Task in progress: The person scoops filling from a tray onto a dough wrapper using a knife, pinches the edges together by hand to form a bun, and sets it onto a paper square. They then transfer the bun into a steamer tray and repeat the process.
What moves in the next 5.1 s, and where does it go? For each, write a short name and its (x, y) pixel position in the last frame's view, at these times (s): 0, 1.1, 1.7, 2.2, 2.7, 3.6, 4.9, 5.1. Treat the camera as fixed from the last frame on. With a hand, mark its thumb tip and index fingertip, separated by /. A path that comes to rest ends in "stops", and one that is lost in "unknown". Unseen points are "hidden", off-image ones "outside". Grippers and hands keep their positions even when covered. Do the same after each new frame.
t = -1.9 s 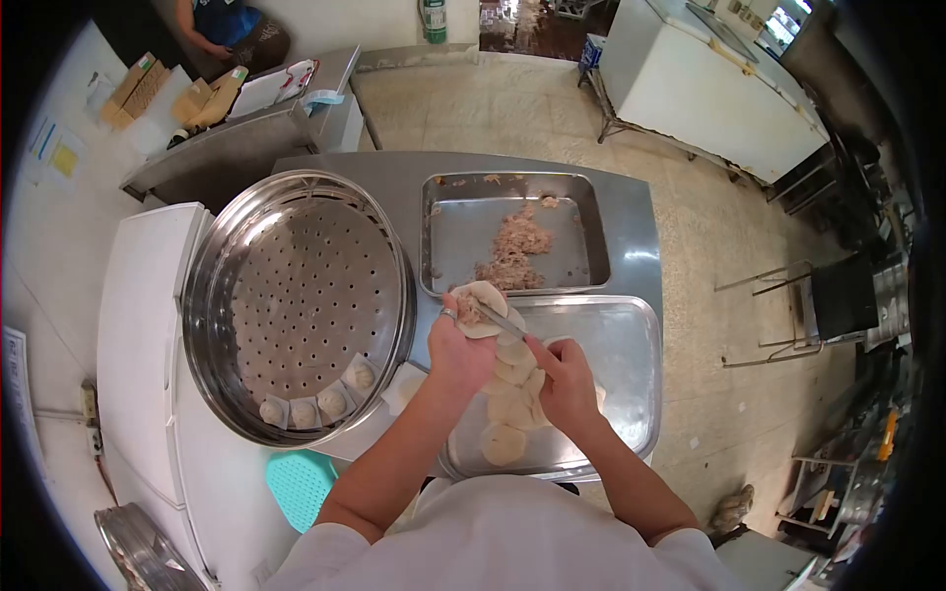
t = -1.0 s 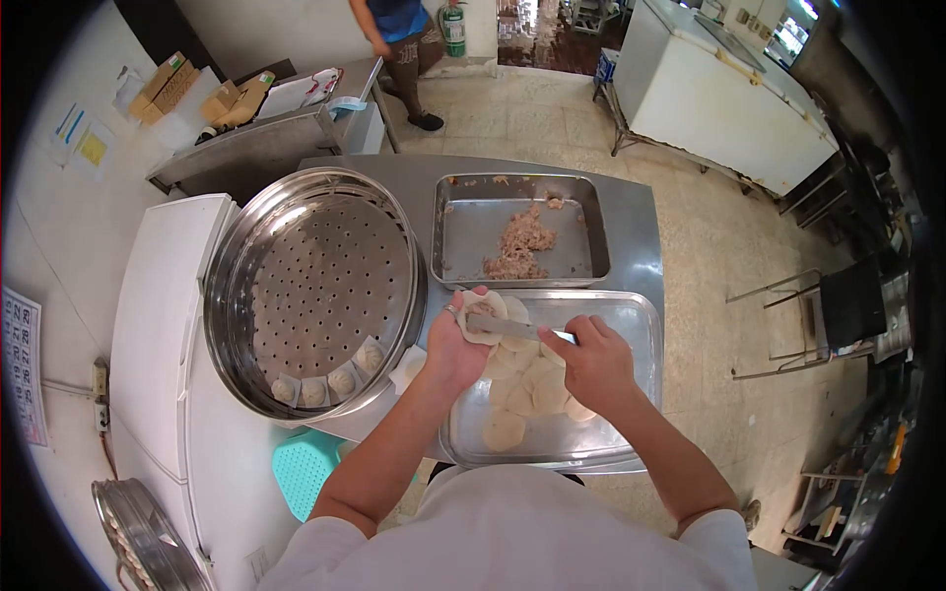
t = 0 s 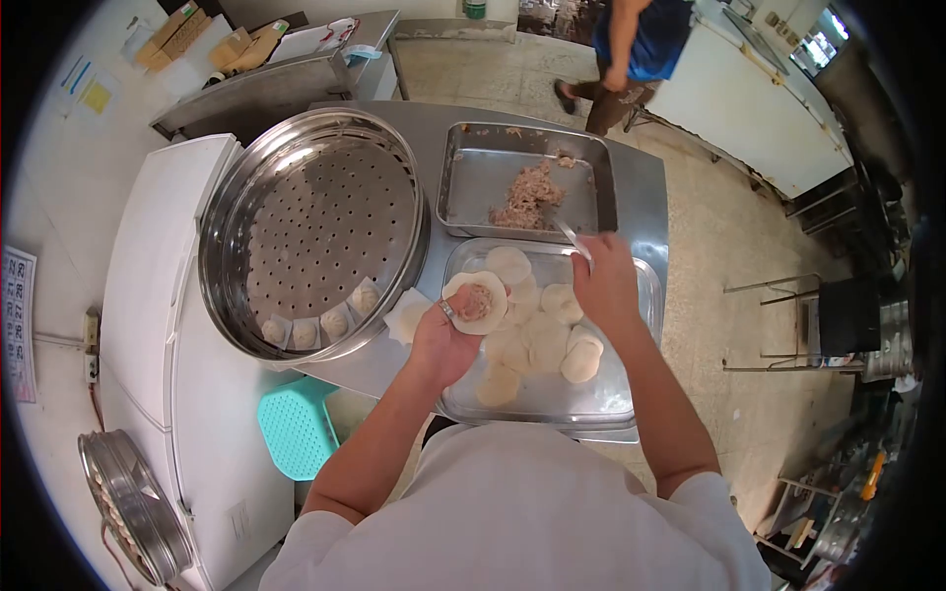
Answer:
meat-filled dough bun: (475, 303) (516, 373) (468, 370) (494, 358) (515, 354) (521, 366) (533, 369) (533, 376)
left hand: (464, 286)/(487, 278) (524, 373)/(527, 352) (474, 371)/(483, 355) (500, 354)/(515, 347) (526, 359)/(531, 350) (535, 370)/(539, 367) stops
right hand: (582, 253)/(583, 237) (545, 381)/(539, 385) (491, 371)/(491, 353) (521, 359)/(517, 354) (547, 360)/(546, 350) (545, 366)/(543, 361) (554, 378)/(557, 379) (550, 379)/(553, 378)

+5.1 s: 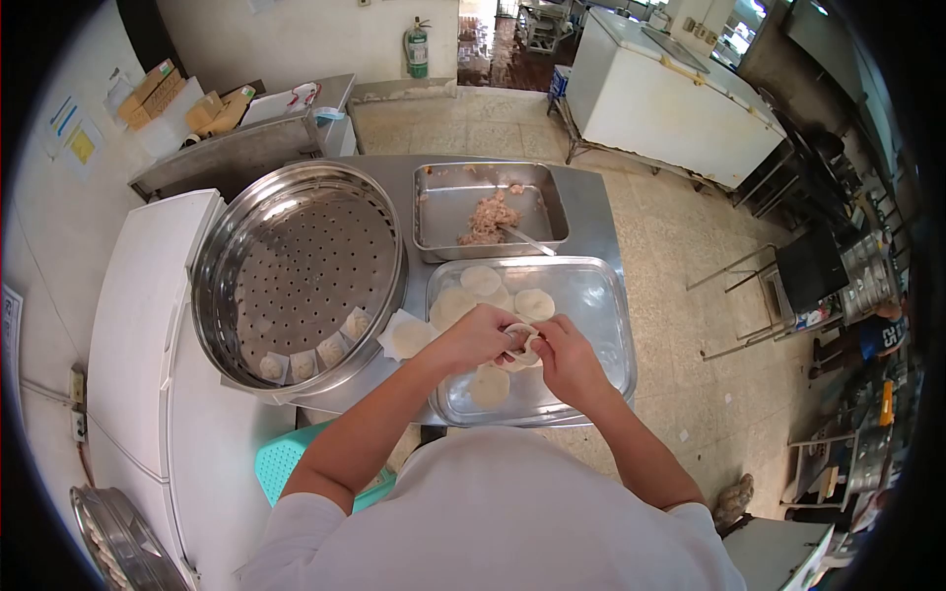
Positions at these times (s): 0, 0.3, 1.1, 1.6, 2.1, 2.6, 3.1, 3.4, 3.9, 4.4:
meat-filled dough bun: (522, 344) (520, 348) (515, 338) (513, 337) (510, 321) (498, 319) stops
left hand: (525, 342)/(531, 340) (522, 341)/(529, 336) (499, 298)/(515, 318) (498, 290)/(513, 315) (499, 272)/(517, 315) (467, 272)/(501, 315) (463, 249)/(504, 302) (456, 250)/(502, 305) (449, 242)/(501, 304) (450, 246)/(506, 306)
right hand: (537, 340)/(539, 339) (537, 342)/(540, 343) (524, 333)/(524, 331) (521, 331)/(521, 326) (525, 320)/(523, 315) (517, 321)/(515, 316) (510, 316)/(509, 310) (513, 316)/(512, 312) (508, 316)/(511, 311) (517, 323)/(514, 312)

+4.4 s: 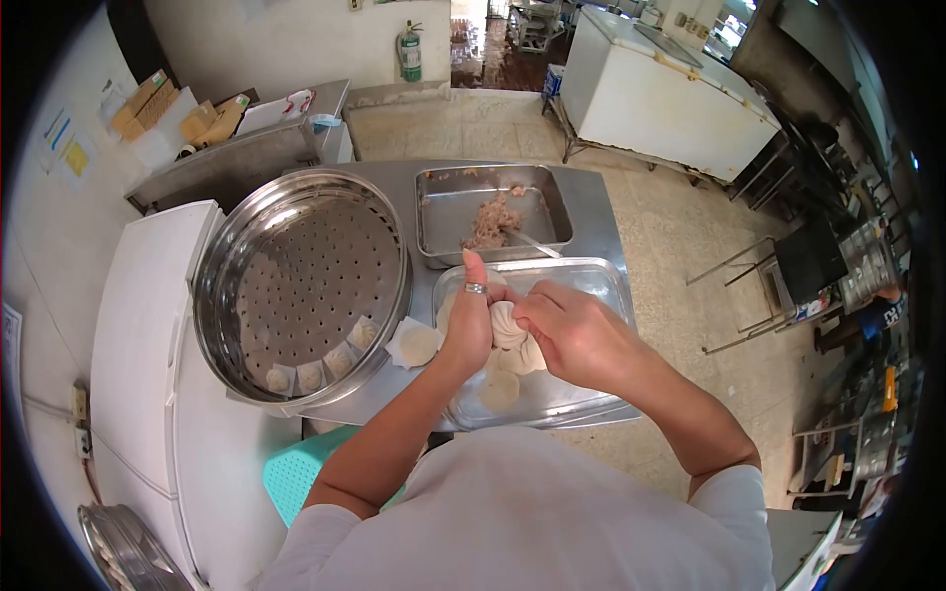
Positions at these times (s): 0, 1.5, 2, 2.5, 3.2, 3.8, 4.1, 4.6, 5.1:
meat-filled dough bun: (507, 325) (580, 341) (509, 348) (494, 396) (489, 374) (485, 373) (489, 367) (502, 331) (488, 319)
left hand: (461, 253)/(519, 311) (553, 283)/(584, 334) (479, 287)/(522, 330) (496, 332)/(517, 387) (480, 311)/(503, 367) (465, 302)/(510, 359) (449, 313)/(506, 341) (441, 308)/(504, 326) (456, 316)/(491, 334)
right hand: (533, 329)/(530, 319) (596, 333)/(595, 328) (518, 344)/(516, 332) (503, 399)/(508, 381) (505, 377)/(505, 365) (493, 394)/(498, 348) (495, 388)/(500, 339) (494, 341)/(490, 309) (481, 316)/(473, 303)

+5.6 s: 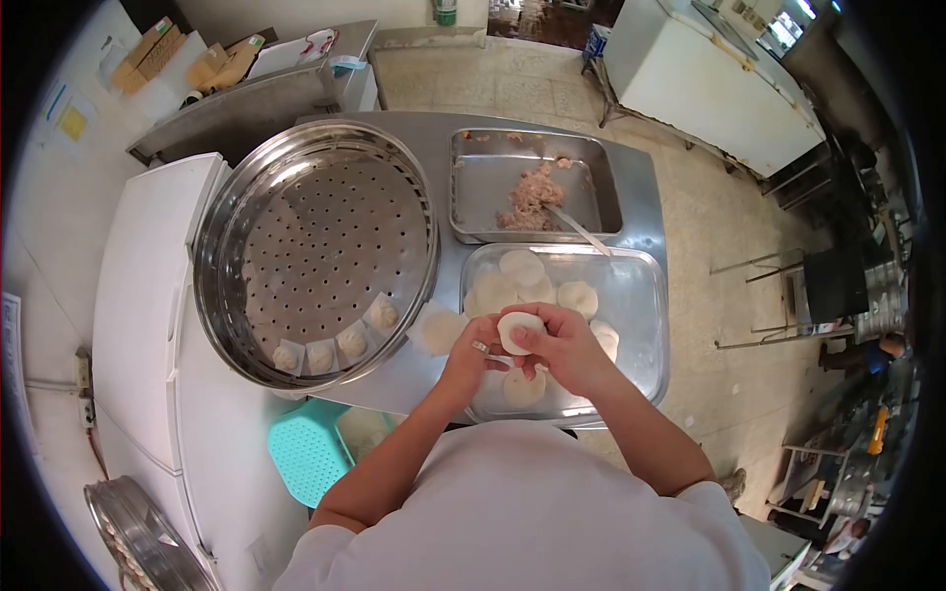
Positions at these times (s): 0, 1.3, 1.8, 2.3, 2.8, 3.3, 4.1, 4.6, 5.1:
meat-filled dough bun: (520, 332) (567, 318) (520, 372) (507, 382) (508, 386) (515, 384) (503, 376) stops
white paper square: hidden (498, 354) (486, 372) (484, 375) (493, 374) (499, 375) (494, 378) stops
left hand: (489, 327)/(505, 323) (496, 362)/(496, 344) (482, 379)/(475, 363) (478, 381)/(467, 362) (481, 395)/(488, 388) (484, 386)/(487, 380) (480, 390)/(487, 370) (474, 384)/(481, 364) (468, 381)/(470, 364)
right hand: (515, 328)/(504, 314) (563, 326)/(556, 302) (514, 376)/(513, 356) (500, 393)/(500, 367) (503, 398)/(503, 372) (510, 395)/(516, 369) (498, 393)/(502, 365) (497, 396)/(504, 369) (497, 393)/(496, 376)

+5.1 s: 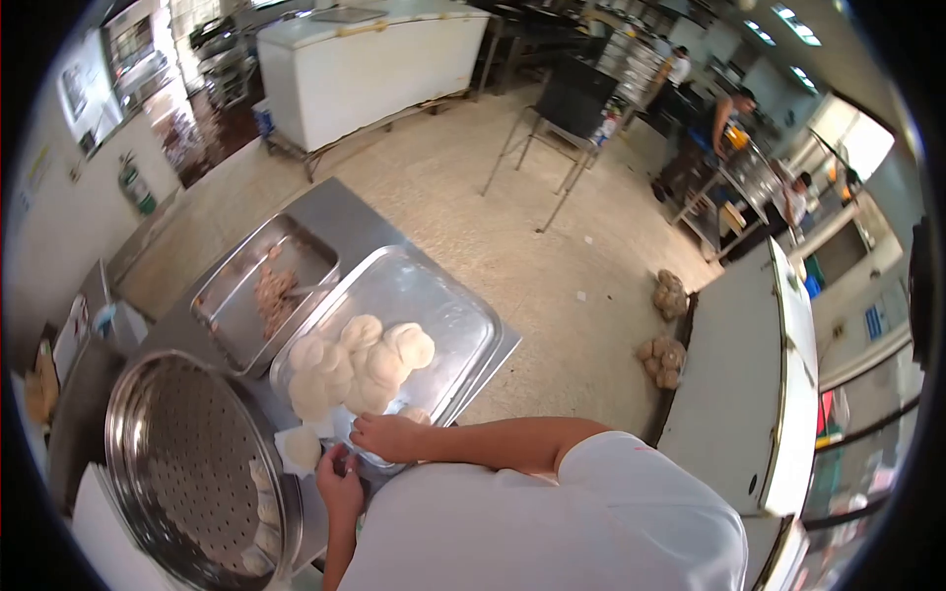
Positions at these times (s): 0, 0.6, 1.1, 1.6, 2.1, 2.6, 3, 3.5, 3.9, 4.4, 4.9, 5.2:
meat-filled dough bun: (360, 438) (350, 441) (249, 452) (243, 448) (245, 443) stops
white paper square: (355, 444) (342, 447) (243, 458) (244, 453) (246, 450) (244, 448) stops
left hand: (351, 460)/(341, 448) (311, 442)/(345, 431) (216, 483)/(239, 455) (214, 527)/(212, 514) (222, 519)/(217, 509) (223, 517)/(219, 508) (225, 517)/(221, 508) (295, 462)/(299, 452) (355, 422)/(370, 399) (589, 425)/(549, 350) (679, 384)/(636, 327) (687, 381)/(648, 317)
right hand: (376, 448)/(362, 438) (359, 456)/(345, 428) (251, 464)/(233, 445) (242, 446)/(233, 448) (245, 444)/(238, 441) (244, 443)/(236, 440) (219, 431)/(213, 425) (387, 422)/(385, 422) (412, 444)/(411, 379) (510, 461)/(500, 440) (554, 430)/(532, 417) (564, 409)/(544, 395)

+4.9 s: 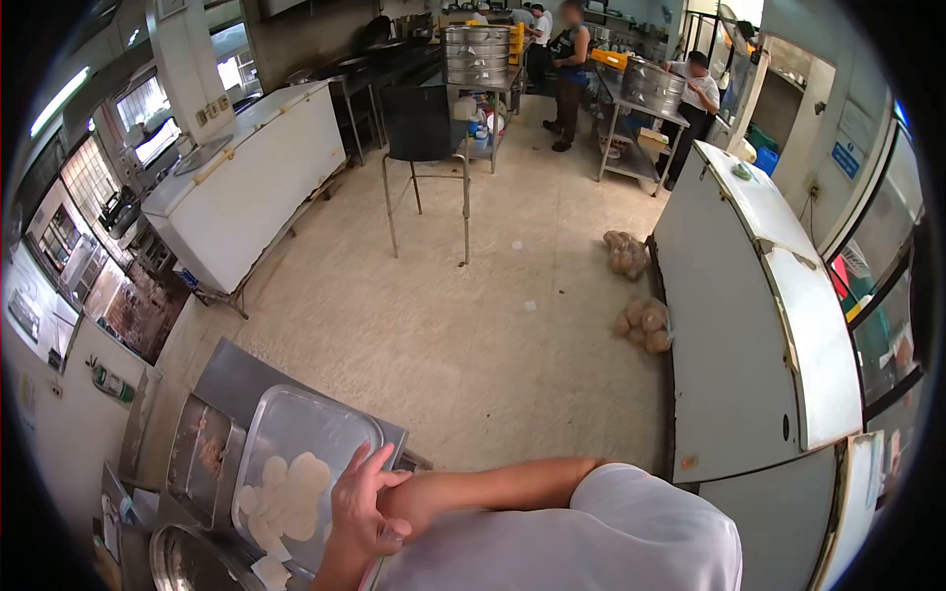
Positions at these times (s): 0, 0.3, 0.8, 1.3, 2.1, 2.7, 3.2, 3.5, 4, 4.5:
round flat dough wrapper: (313, 476) (313, 476) (313, 476) (313, 476) (313, 476) (313, 476) (300, 470) (307, 472) (301, 525) (293, 529)
left hand: (413, 531)/(388, 450) (446, 517)/(404, 431) (360, 519)/(340, 436) (178, 537)/(191, 488) (223, 534)/(239, 500) (227, 524)/(238, 499) (270, 535)/(280, 525) (275, 533)/(285, 525) (278, 527)/(290, 518) (290, 530)/(294, 526)
right hand: (394, 544)/(375, 534) (393, 525)/(376, 513) (340, 507)/(326, 487) (241, 509)/(265, 512) (213, 485)/(219, 465) (253, 421)/(279, 421) (310, 484)/(292, 478) (314, 483)/(305, 475) (282, 516)/(286, 514) (290, 530)/(294, 524)

